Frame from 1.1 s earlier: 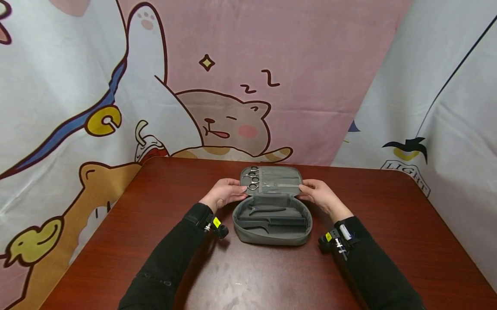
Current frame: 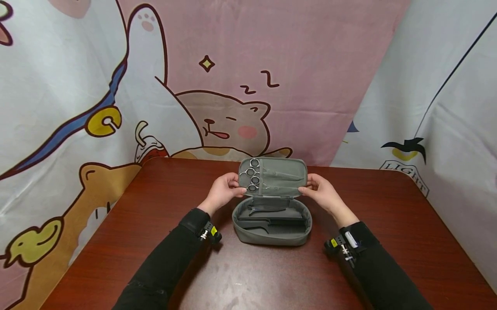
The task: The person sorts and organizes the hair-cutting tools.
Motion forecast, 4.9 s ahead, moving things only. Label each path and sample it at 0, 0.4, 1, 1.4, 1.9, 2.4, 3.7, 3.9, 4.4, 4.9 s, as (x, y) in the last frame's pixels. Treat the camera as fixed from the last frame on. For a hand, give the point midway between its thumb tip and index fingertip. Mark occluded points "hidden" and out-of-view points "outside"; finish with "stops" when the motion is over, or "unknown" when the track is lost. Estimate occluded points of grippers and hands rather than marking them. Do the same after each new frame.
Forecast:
gray zippered tool case: (272, 204) (273, 206) (272, 213) (273, 218) stops
left hand: (246, 189) (245, 190) (248, 194) (248, 199) (248, 199) (248, 199) (246, 195) (244, 191) (257, 218) (261, 231)
right hand: (303, 186) (303, 187) (303, 193) (304, 199) (309, 203) (309, 205) (306, 206) (304, 199) (297, 200) (297, 201)

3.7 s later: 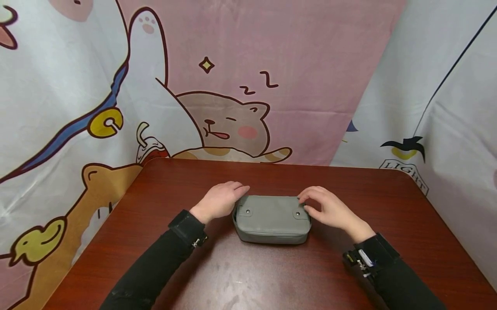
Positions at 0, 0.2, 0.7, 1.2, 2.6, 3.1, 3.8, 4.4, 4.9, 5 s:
gray zippered tool case: (272, 219) (272, 218) (273, 219) (273, 219) (262, 208) stops
left hand: (246, 194) (244, 191) (257, 217) (261, 230) (248, 194) (248, 193) unknown
right hand: (306, 205) (304, 198) (297, 199) (297, 200) (293, 216) (298, 212) (289, 211) (290, 214) stops

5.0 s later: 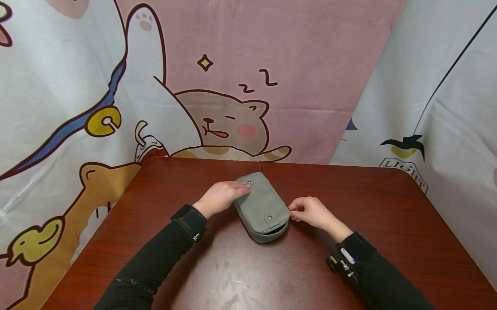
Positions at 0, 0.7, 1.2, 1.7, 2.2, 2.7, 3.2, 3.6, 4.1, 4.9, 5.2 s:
gray zippered tool case: (262, 207) (263, 206) (262, 207) (262, 207) (261, 210) (262, 210) (266, 205) (268, 199) stops
right hand: (293, 215) (298, 213) (298, 214) (300, 216) (299, 222) (298, 224) (306, 210) (309, 196) stops

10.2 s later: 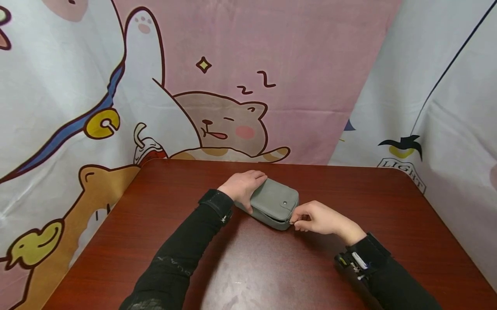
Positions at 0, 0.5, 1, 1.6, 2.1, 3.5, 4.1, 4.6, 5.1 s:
left hand: (263, 195) (263, 196) (262, 205) (266, 200) (256, 203) stops
right hand: (297, 227) (309, 213) (311, 195) (308, 187) (308, 188) (309, 192) (310, 194) (308, 198) (302, 204)

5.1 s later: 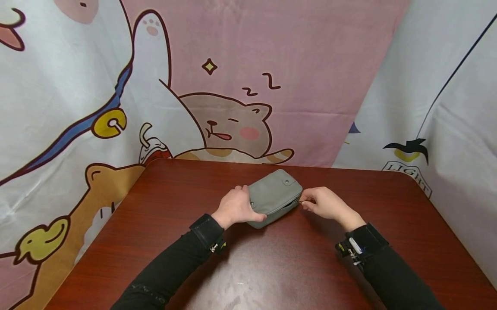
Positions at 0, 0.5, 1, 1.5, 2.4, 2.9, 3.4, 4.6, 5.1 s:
right hand: (305, 205) (299, 209) (292, 213) (285, 218) (278, 222) (276, 224) (279, 215) (281, 204) (279, 203)

